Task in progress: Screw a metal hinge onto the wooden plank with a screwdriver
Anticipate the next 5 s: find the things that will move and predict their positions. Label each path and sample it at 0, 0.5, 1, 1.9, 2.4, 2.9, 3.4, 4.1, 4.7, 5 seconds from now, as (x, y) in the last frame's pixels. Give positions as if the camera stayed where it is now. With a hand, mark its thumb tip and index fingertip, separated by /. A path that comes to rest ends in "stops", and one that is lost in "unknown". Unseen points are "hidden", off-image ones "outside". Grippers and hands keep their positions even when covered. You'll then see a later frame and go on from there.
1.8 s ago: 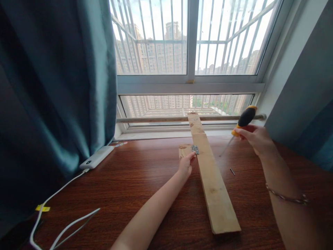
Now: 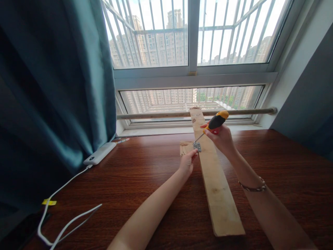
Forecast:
black and yellow screwdriver: (211, 126) (212, 128) (212, 126) (210, 127) (210, 127) (210, 126) (211, 128) (216, 127) (260, 153) (261, 159)
right hand: (206, 130)/(205, 127) (205, 128)/(210, 128) (208, 129)/(211, 125) (206, 128)/(215, 123) (206, 129)/(211, 124) (208, 130)/(209, 123) (207, 129)/(210, 124) (214, 122)/(219, 126) (250, 148)/(253, 147) (255, 160)/(257, 153)

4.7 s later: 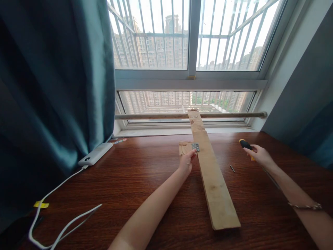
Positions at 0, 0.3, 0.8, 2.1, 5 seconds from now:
black and yellow screwdriver: (253, 153) (254, 159) (254, 160) (259, 164) hidden
right hand: (244, 148)/(246, 148) (248, 159)/(250, 153) (249, 159)/(251, 152) (230, 163)/(232, 162) unknown

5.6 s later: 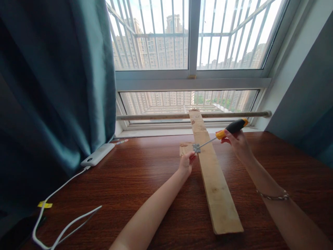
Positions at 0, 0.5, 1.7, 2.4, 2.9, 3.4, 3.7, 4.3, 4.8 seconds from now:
black and yellow screwdriver: (223, 133) (221, 134) (221, 136) (219, 137) (217, 139) stops
right hand: (225, 131)/(225, 131) (223, 132)/(223, 132) (222, 133)/(224, 132) (218, 136)/(216, 134) (215, 139)/(221, 137) (216, 140)/(218, 134) (214, 139)/(220, 134) (213, 139)/(219, 135) (213, 141)/(215, 139)

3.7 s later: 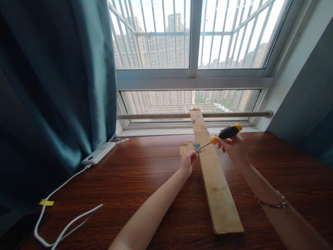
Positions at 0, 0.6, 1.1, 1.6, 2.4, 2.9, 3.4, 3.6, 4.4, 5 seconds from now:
black and yellow screwdriver: (217, 139) (219, 140) (217, 140) (222, 138) (219, 139) (220, 133) (215, 132) (215, 131) (217, 133) (213, 133)
right hand: (215, 139)/(221, 134) (214, 139)/(220, 135) (214, 141)/(216, 139) (219, 135)/(222, 139) (217, 141)/(219, 137) (216, 131)/(219, 137) (212, 131)/(214, 133) (211, 132)/(212, 129) (212, 131)/(214, 135) (208, 136)/(210, 134)

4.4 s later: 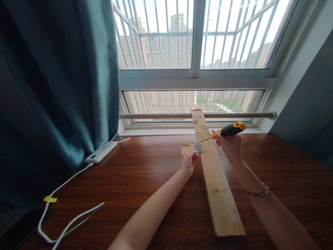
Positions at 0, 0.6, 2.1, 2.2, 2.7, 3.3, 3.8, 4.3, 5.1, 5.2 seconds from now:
right hand: (214, 132)/(216, 135) (210, 136)/(212, 134) (212, 132)/(217, 138) (212, 131)/(217, 137) (213, 134)/(215, 131) (212, 132)/(219, 135) (212, 139)/(214, 136) (212, 136)/(215, 136) (209, 136)/(215, 137) (209, 136)/(213, 133)

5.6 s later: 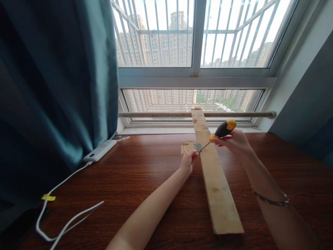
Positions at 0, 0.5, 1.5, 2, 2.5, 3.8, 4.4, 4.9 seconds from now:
black and yellow screwdriver: (214, 137) (218, 133) (214, 128) (212, 129) (210, 128) (210, 132) stops
right hand: (212, 138)/(215, 136) (214, 131)/(218, 137) (208, 125)/(214, 130) (207, 125)/(213, 134) (204, 130)/(207, 127) (206, 129)/(210, 133) (203, 132)/(205, 131) (205, 134)/(209, 135)

